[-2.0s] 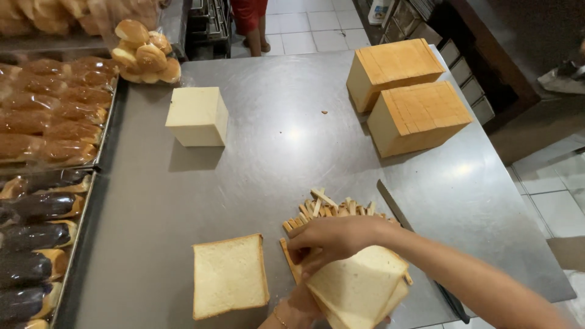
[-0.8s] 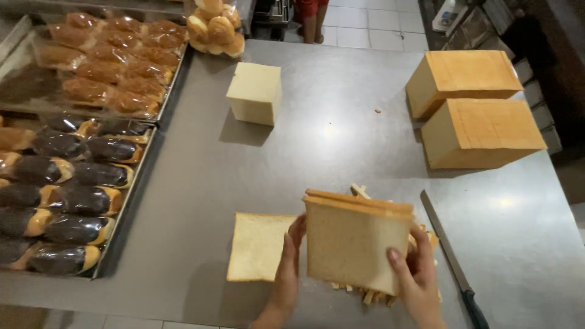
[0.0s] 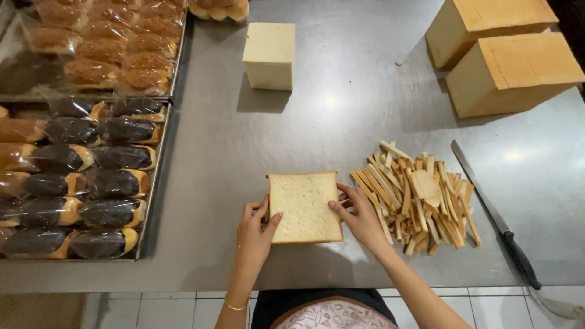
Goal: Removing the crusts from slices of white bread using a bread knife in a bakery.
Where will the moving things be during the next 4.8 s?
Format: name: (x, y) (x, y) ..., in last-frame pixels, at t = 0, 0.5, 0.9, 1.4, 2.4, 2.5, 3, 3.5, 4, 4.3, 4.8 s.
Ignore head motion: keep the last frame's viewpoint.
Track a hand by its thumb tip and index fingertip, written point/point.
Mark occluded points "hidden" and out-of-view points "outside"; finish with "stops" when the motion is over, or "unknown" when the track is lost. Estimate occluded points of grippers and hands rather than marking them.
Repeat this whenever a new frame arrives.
stack of white bread slices: (304, 207) (307, 208) (306, 208) (313, 207) (314, 206) (314, 206) (317, 209) (316, 213) (316, 215) (308, 213) (298, 211)
left hand: (281, 216)/(267, 199) (266, 185)/(272, 180) (270, 182)/(266, 170) (275, 189)/(286, 183) (317, 166)/(313, 173) (316, 166)/(312, 175) (287, 204)/(274, 189) (286, 195)/(280, 182) (278, 187)/(284, 183) (269, 190)/(283, 186) (261, 199)/(276, 195)
right hand: (331, 204)/(335, 187) (344, 176)/(330, 185) (334, 179)/(338, 163) (349, 194)/(341, 191) (306, 259)/(286, 247) (304, 266)/(289, 250) (346, 206)/(354, 187) (348, 191)/(352, 176) (354, 186)/(346, 195) (351, 196)/(342, 191) (364, 189)/(366, 172)

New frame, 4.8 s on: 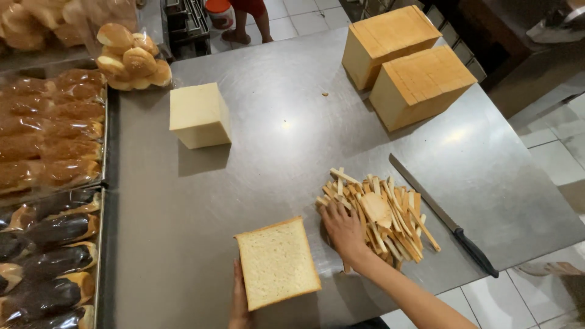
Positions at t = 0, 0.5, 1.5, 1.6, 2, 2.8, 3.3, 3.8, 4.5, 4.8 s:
stack of white bread slices: (277, 263) (296, 253) (310, 250) (307, 251) (306, 250) (308, 266) (312, 269) (313, 274) (310, 271) (309, 271)
black-handled bread knife: (443, 216) (443, 216) (450, 213) (465, 208) (355, 243) (360, 232) (361, 241) (359, 240) stops
pile of bread crust strips: (377, 219) (375, 224) (393, 234) stops
left hand: (236, 266)/(251, 254) (259, 256)/(264, 244) (336, 252)/(328, 217) (331, 251)/(324, 218) (327, 251)/(319, 219) (314, 230)/(313, 223) (329, 232)/(326, 228) (311, 236)/(310, 235) (269, 248)/(270, 244) (268, 247)/(267, 246)
right hand: (332, 220)/(328, 205) (394, 198)/(390, 182) (472, 253)/(480, 241) (476, 250)/(489, 247) (372, 300)/(371, 294) (346, 285)/(346, 287) stops

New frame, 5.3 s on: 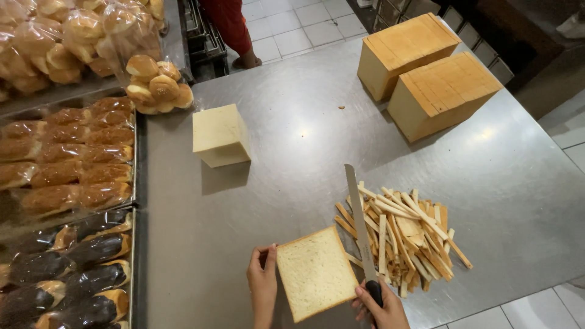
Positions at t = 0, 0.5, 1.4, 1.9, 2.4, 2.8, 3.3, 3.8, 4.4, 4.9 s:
black-handled bread knife: (363, 238) (359, 236) (356, 264) (348, 286) (337, 276) (341, 282) (340, 282) (335, 276) (345, 303) (335, 274)
left hand: (273, 249)/(275, 251) (272, 251)/(263, 235) (339, 264)/(328, 232) (337, 266)/(327, 232) (336, 265)/(326, 232) (340, 268)/(329, 234) (336, 269)/(328, 236) stops
right hand: (359, 288)/(359, 288) (356, 287)/(356, 287) (374, 328)/(378, 323) outside (354, 324)/(370, 326) (357, 323)/(373, 327) (352, 320)/(369, 320) (350, 315)/(369, 309) outside (346, 317)/(362, 317)

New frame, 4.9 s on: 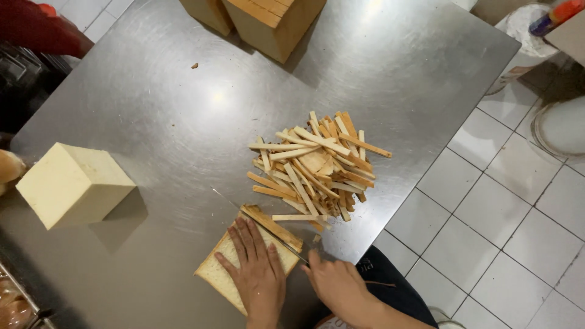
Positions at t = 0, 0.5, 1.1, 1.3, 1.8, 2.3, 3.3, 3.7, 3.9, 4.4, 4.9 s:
black-handled bread knife: (280, 240) (290, 248) (279, 242) (292, 254) (307, 271) (302, 267) (311, 273) (303, 267) (300, 265) (293, 250) (301, 262)
right hand: (308, 270)/(322, 260) (317, 278)/(330, 268) (308, 269)/(319, 262) (325, 289)/(337, 282) (347, 312)/(360, 307) (342, 307)/(355, 301) (350, 312)/(362, 304) (339, 306)/(352, 294) (338, 303)/(351, 298) (330, 288)/(343, 283) (334, 296)/(347, 290)

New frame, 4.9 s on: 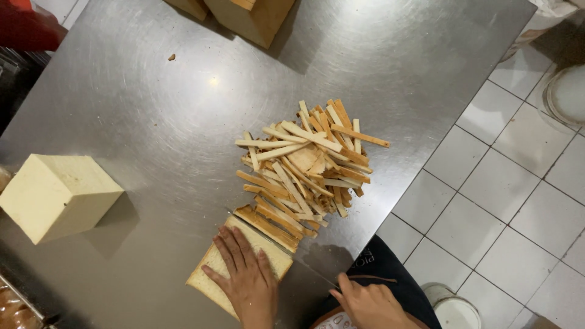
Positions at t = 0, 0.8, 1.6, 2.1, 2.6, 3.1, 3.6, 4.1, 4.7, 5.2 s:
stack of white bread slices: (239, 270) (238, 271) (236, 268) (237, 267) (238, 266) (237, 266) (236, 268) (235, 273) (237, 275) (260, 256)
black-handled bread knife: (298, 259) (281, 243) (285, 243) (293, 245) (296, 243) (298, 241) (314, 250) (347, 263) (310, 203) (291, 190)
left hand: (259, 253)/(233, 230) (260, 253)/(232, 230) (259, 250)/(232, 227) (258, 251)/(232, 227) (257, 248)/(231, 226) (257, 248)/(230, 226) (256, 248)/(227, 226) (254, 250)/(224, 229) (177, 249)/(199, 232) (208, 253)/(225, 233)
right hand: (333, 291)/(346, 283) (318, 271)/(327, 262) (316, 268)/(327, 259) (322, 271)/(332, 263) (326, 271)/(335, 257) (326, 268)/(334, 252) (345, 277)/(355, 266) (383, 288)/(386, 278) (342, 251)/(345, 258) (318, 240)/(318, 225)

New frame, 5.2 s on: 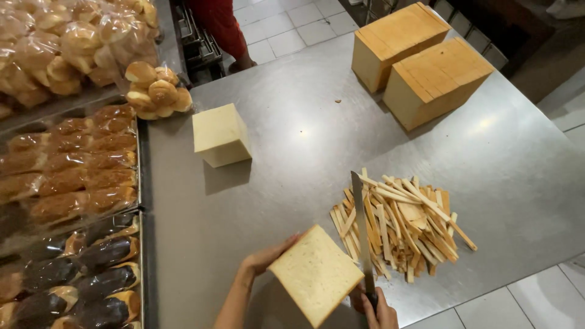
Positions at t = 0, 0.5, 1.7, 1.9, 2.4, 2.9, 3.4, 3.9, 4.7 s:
stack of white bread slices: (316, 275) (322, 289) (310, 270) (310, 271) stops
black-handled bread knife: (365, 245) (342, 235) (348, 295) (339, 278) (332, 261) (333, 262) (336, 270) (339, 272) (355, 318)
left hand: (297, 239)/(307, 237) (293, 296)/(286, 277) (337, 266)/(325, 235) (337, 265)/(324, 235) (335, 267)/(323, 236) stops
right hand: (364, 301)/(369, 289) (350, 273)/(355, 259) outside outside (349, 309)/(365, 312) (348, 302)/(365, 305) (351, 309)/(366, 314) (352, 310)/(368, 318) outside

